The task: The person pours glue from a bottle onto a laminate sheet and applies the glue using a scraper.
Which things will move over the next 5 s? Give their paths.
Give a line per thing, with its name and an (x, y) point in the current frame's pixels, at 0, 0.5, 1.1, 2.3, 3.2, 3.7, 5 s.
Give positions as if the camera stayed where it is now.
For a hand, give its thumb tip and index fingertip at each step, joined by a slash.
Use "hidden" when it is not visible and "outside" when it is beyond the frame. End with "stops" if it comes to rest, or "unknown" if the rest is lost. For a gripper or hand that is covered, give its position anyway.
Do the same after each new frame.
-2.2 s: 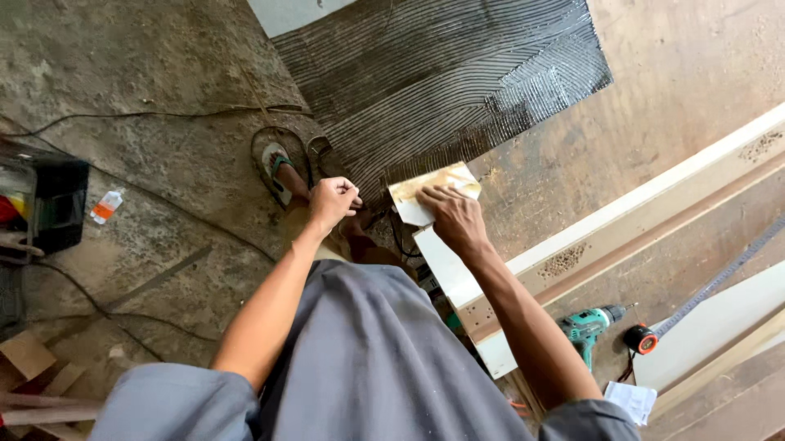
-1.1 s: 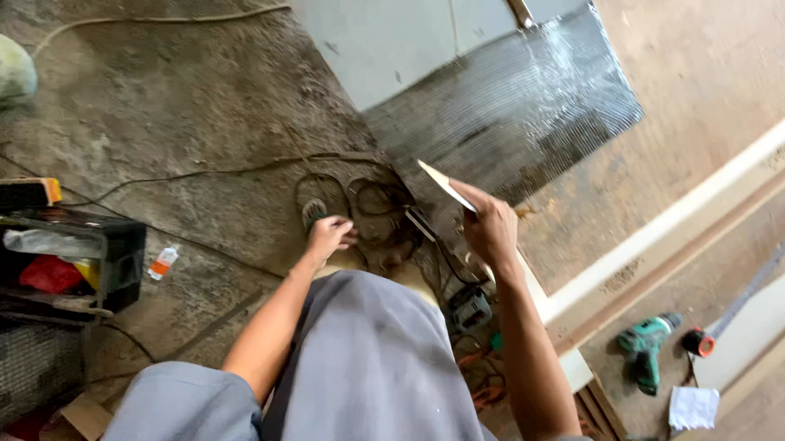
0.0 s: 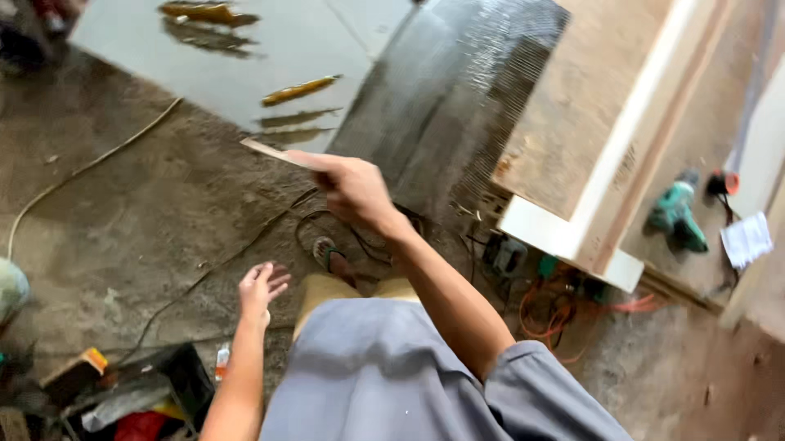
white glue scraper: (282, 154) (544, 158) (525, 166) (553, 227) (299, 21) (283, 38) outside
grey laminate sheet with glue: (337, 67) (337, 67) (337, 67) (337, 67) (337, 67) (350, 8) (348, 21)
left hand: (270, 265)/(275, 264) (306, 301)/(308, 303) (325, 296)/(325, 296) (258, 322)/(261, 323) (91, 184)/(97, 185) outside outside
right hand: (325, 176)/(293, 149) (561, 177)/(545, 157) (529, 169)/(518, 161) (553, 229)/(557, 214) (307, 48)/(286, 15) (283, 62)/(271, 22) (368, 20)/outside

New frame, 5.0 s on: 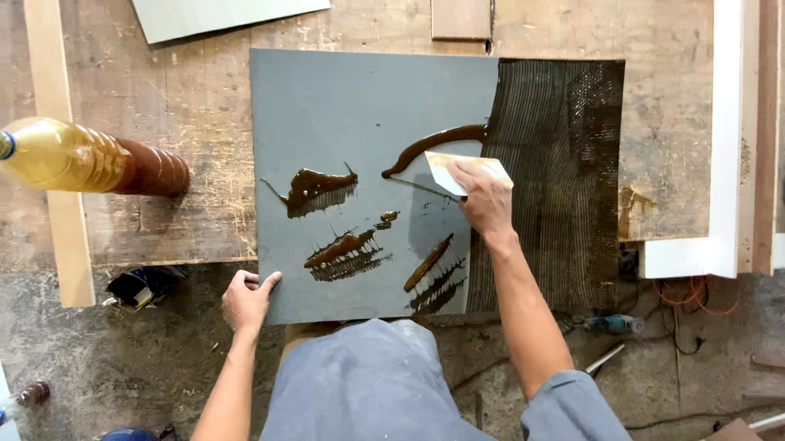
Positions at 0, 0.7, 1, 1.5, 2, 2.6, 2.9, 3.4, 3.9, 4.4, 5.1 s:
white glue scraper: (466, 174) (473, 185) (479, 184) (473, 198) (472, 208) (479, 143) (476, 146) (492, 80) (486, 75) (489, 76) (474, 207)
grey laminate sheet with glue: (439, 186) (442, 183) (449, 169) (444, 195) (440, 199) (441, 171) (439, 171) (440, 179) (439, 181) (441, 179) (434, 176)
left hand: (278, 275)/(258, 282) (278, 273)/(258, 283) (282, 275)/(255, 270) (322, 323)/(275, 272) (324, 318)/(275, 273) (326, 321)/(281, 274) (325, 318)/(280, 273) (325, 317)/(279, 274) (325, 317)/(278, 274) (324, 318)/(278, 273) (322, 325)/(280, 277)
right hand: (469, 191)/(448, 166) (480, 202)/(459, 178) (487, 196)/(465, 174) (476, 209)/(465, 187) (475, 218)/(463, 199) (481, 155)/(459, 137) (485, 163)/(456, 143) (497, 92)/(474, 76) (483, 88)/(467, 67) (492, 87)/(468, 72) (478, 227)/(456, 205)

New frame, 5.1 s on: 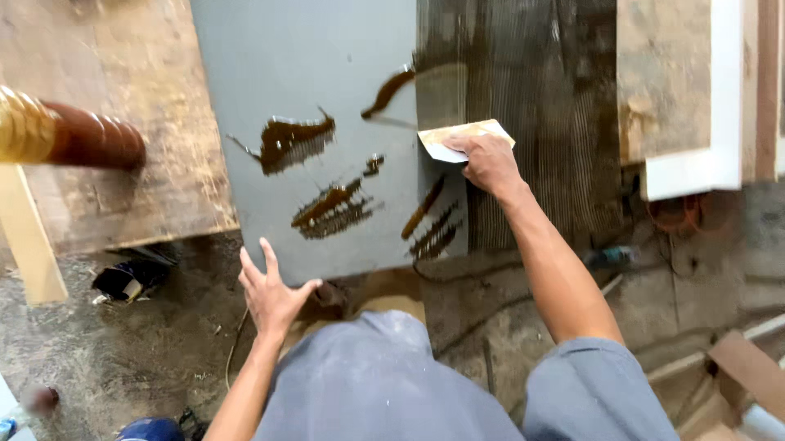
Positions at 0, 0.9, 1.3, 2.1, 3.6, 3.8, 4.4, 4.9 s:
white glue scraper: (464, 140) (463, 216) (469, 222) (444, 120) outside outside (426, 193) (428, 300)
grey laminate sheet with glue: (417, 110) (405, 146) (402, 148) (416, 131) (426, 122) (423, 121) (408, 127) (398, 142)
left hand: (317, 286)/(264, 241) (273, 277)/(243, 267) (270, 280)/(244, 269) (274, 281)/(245, 250) (272, 277)/(244, 248) (272, 275)/(244, 248) (275, 279)/(245, 249) (273, 286)/(245, 255)
right hand: (470, 162)/(444, 140) (479, 236)/(455, 215) (480, 247)/(455, 221) (458, 133)/(439, 117) (411, 12)/outside (414, 21)/outside (437, 214)/(414, 194) (441, 313)/(436, 307)

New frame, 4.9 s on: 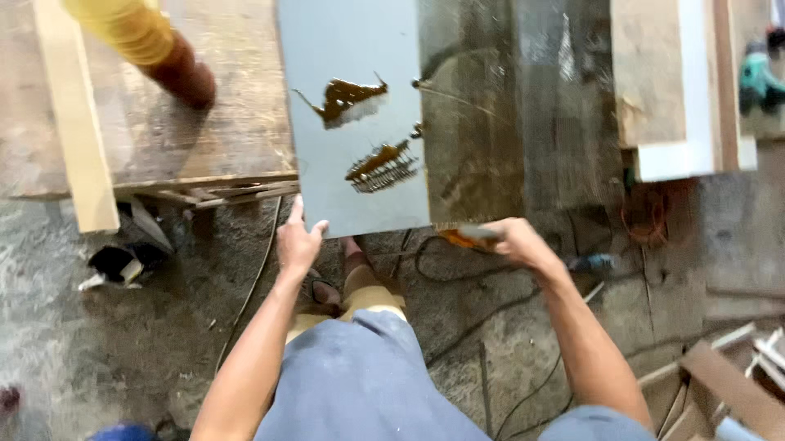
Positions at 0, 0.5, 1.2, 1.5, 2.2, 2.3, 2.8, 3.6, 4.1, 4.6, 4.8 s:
white glue scraper: (471, 236) outside outside outside outside (415, 22) (436, 195) outside outside stops
grey laminate sheet with glue: (454, 88) (454, 45) (449, 25) (451, 30) (453, 34) (455, 37) (436, 61) (440, 37) (448, 32) stops
right hand: (484, 246)/(478, 243) (432, 19)/outside outside outside (417, 15)/outside (423, 39)/(401, 24) (443, 219)/(423, 194) (394, 25)/outside outside stops

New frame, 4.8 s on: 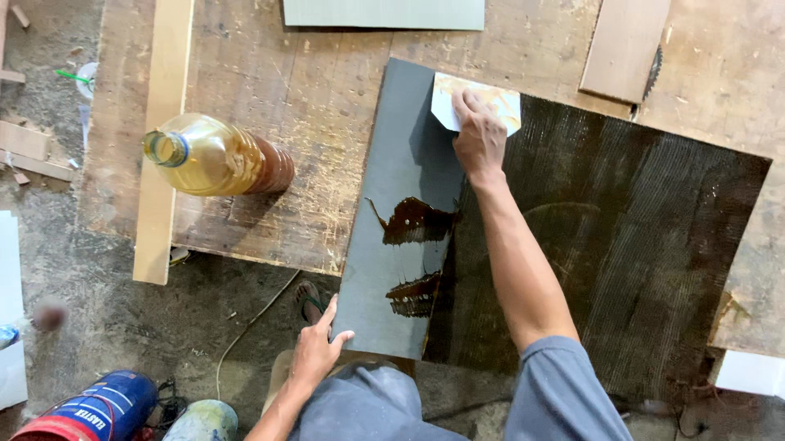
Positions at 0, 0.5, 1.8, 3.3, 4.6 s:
white glue scraper: (475, 103) (470, 137) (389, 326) (361, 338) (351, 258)
grey laminate sheet with glue: (541, 239) (541, 244) (525, 254) (521, 248) (521, 248)
plastic bottle of amber glue: (218, 156) (218, 156) (218, 156) (218, 156) (208, 128)
left hand: (351, 334)/(336, 293) (346, 335)/(337, 298) (339, 328)/(344, 303) (337, 263)/(337, 253) (217, 173)/(173, 104)
right hand: (475, 127)/(457, 94) (462, 161)/(453, 141) (386, 344)/(376, 319) (369, 371)/(360, 343) (345, 289)/(344, 289)

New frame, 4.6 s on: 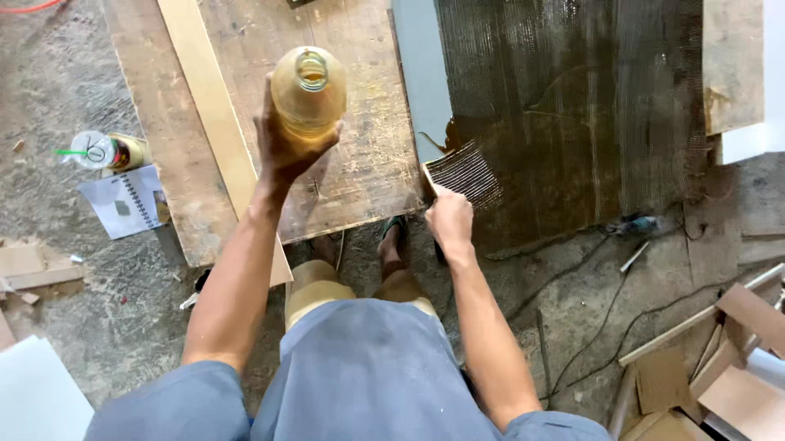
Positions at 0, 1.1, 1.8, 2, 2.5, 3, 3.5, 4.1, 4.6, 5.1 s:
white glue scraper: (432, 180) (462, 115) (438, 96) (477, 66) (485, 78) (422, 80) (511, 19) (489, 14) (481, 18) (465, 27)
plastic bottle of amber glue: (308, 96) (267, 90) (268, 93) (267, 95) (272, 105) stops
left hand: (339, 127)/(292, 74) (290, 115)/(238, 54) (290, 121)/(238, 61) (291, 120)/(239, 60) (297, 127)/(244, 72) (295, 121)/(238, 64) (389, 114)/(388, 122) (402, 24)/(398, 32) (399, 24)/(396, 32) (390, 102)/(390, 109)
right hand: (440, 206)/(436, 209) (471, 127)/(468, 128) (430, 94)/(442, 105) (478, 66)/(479, 76) (488, 73)/(486, 71) (422, 77)/(425, 77) (500, 22)/(506, 27) (493, 12)/(489, 14) (484, 23)/(479, 21) (468, 21)/(475, 21)

